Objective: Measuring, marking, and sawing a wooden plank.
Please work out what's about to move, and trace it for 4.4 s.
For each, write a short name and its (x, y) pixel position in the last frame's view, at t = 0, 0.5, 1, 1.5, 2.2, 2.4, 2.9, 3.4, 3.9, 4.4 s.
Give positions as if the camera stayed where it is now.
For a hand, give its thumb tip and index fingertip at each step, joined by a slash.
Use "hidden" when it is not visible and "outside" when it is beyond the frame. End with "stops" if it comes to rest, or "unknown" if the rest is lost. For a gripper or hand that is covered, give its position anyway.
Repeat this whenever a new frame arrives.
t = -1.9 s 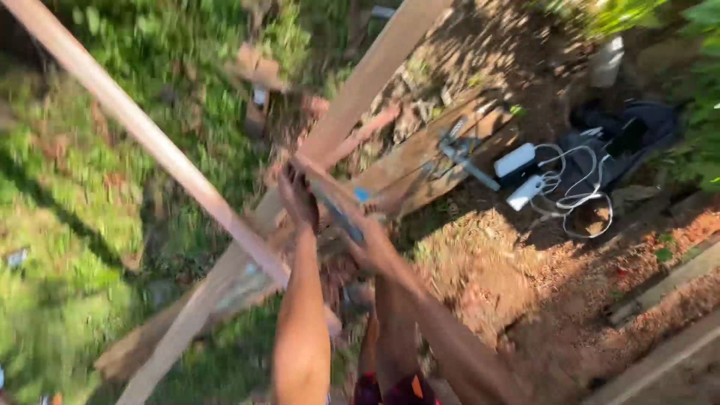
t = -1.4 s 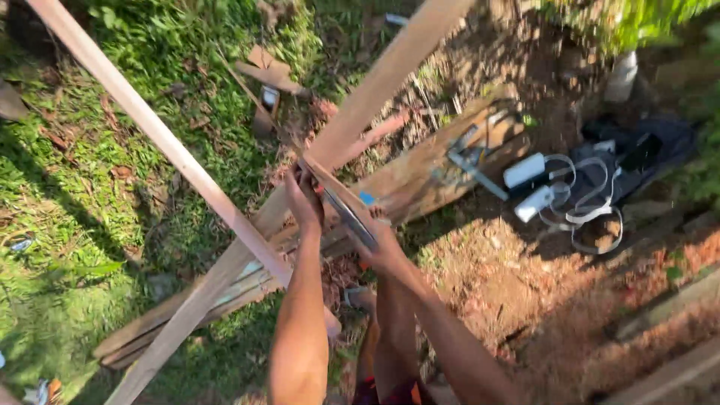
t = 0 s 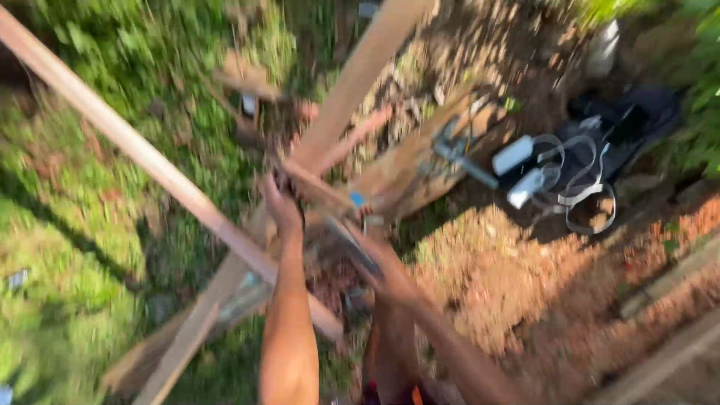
hand saw with dark handle: (306, 200) (280, 172) (299, 180) (362, 249) (310, 189) (300, 193) (274, 162) (309, 189) (383, 267) (382, 268)
left hand: (269, 176)/(285, 170) (264, 179)/(282, 183) (282, 164)/(282, 160) (287, 168)/(277, 161) (284, 169)/(280, 153) (275, 174)/(280, 159) (279, 175)/(285, 178) (281, 165)/(279, 158) (282, 166)/(276, 159) (288, 170)/(283, 163)
right hand: (353, 261)/(347, 227) (337, 244)/(327, 210) (345, 252)/(338, 224) (411, 323)/(408, 289) (353, 248)/(346, 209) (344, 252)/(339, 216) (318, 225)/(315, 205) (353, 255)/(347, 219) (428, 336)/(421, 301) (429, 335)/(429, 300)

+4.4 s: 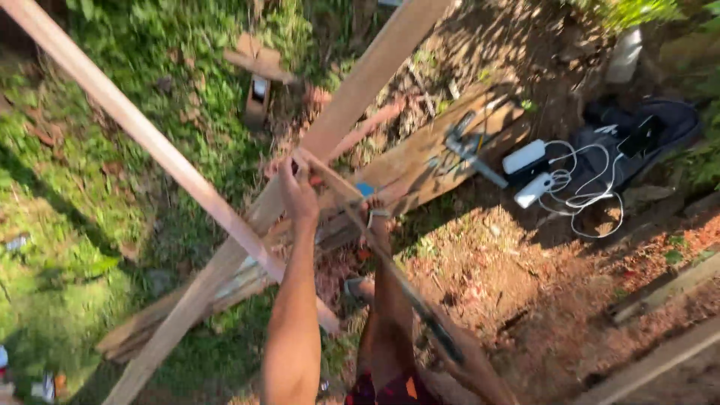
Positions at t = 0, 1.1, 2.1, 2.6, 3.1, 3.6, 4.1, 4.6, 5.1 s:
hand saw with dark handle: (390, 268) (262, 211) (262, 198) (355, 288) (387, 318) (356, 285) (281, 218) (316, 247) (349, 274)
left hand: (302, 160)/(297, 152) (262, 207)/(248, 186) (261, 202)/(261, 199) (272, 209)/(263, 190) (271, 209)/(263, 191) (267, 200)/(257, 183) (269, 211)/(255, 186) unknown
right hand: (433, 339)/(436, 304) (311, 277)/(304, 239) (307, 271)/(307, 233) (389, 357)/(391, 317) (426, 383)/(424, 345) (391, 365)/(388, 337) (308, 275)/(300, 240) unknown

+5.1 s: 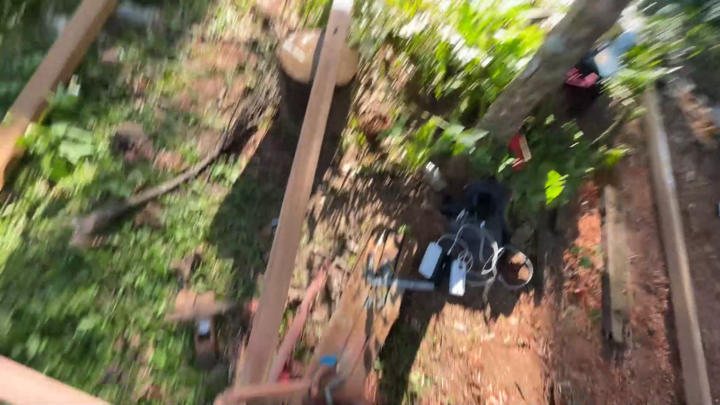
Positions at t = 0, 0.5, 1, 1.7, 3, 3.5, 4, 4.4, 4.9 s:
hand saw with dark handle: outside outside outside outside outside outside (262, 404) (255, 401) outside
left hand: (246, 367)/(234, 350) (230, 401)/(214, 381) outside/(219, 390) (230, 402)/(215, 392) outside/(204, 387) (218, 400)/(226, 396) (203, 397)/(216, 396) (209, 398)/(217, 385) (222, 399)/(208, 384)
right hand: outside/(334, 401) outside outside outside outside outside outside/(298, 404) outside outside

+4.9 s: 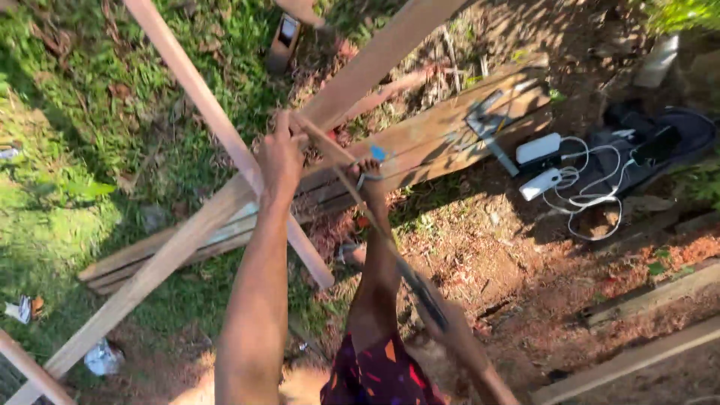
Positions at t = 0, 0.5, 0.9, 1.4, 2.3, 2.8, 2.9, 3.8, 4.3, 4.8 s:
hand saw with dark handle: (380, 234) (400, 256) (331, 172) (308, 150) (391, 246) (347, 189) (386, 241) (299, 124) (355, 190) (400, 258)
left hand: (297, 138)/(292, 114) (301, 153)/(298, 118) (297, 144)/(287, 118) (292, 158)/(286, 128) (305, 146)/(288, 116) (302, 150)/(294, 122) (295, 150)/(288, 114) (291, 143)/(284, 114) (303, 139)/(291, 111) (309, 142)/(295, 123)
right hand: (420, 308)/(423, 277) (438, 332)/(434, 299) (361, 230)/(355, 191) (344, 213)/(342, 178) (430, 323)/(426, 288) (377, 252)/(373, 219) (424, 315)/(425, 282) (348, 194)/(339, 152) (386, 257)/(384, 224) (430, 328)/(431, 294)

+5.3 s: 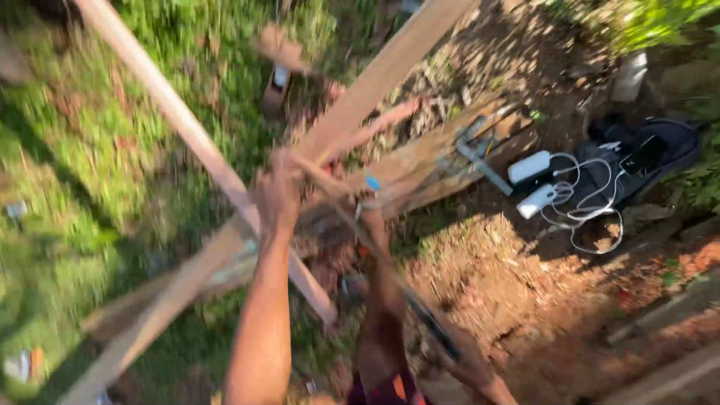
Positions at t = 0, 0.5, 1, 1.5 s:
hand saw with dark handle: (388, 268) (342, 208) (299, 161) (312, 180)
left hand: (287, 175)/(282, 149) (294, 156)/(281, 140) (299, 174)/(283, 151) (289, 177)/(291, 178)
right hand: (431, 339)/(430, 309) (360, 218)/(359, 196) (344, 227)/(336, 195) (347, 237)/(349, 197)

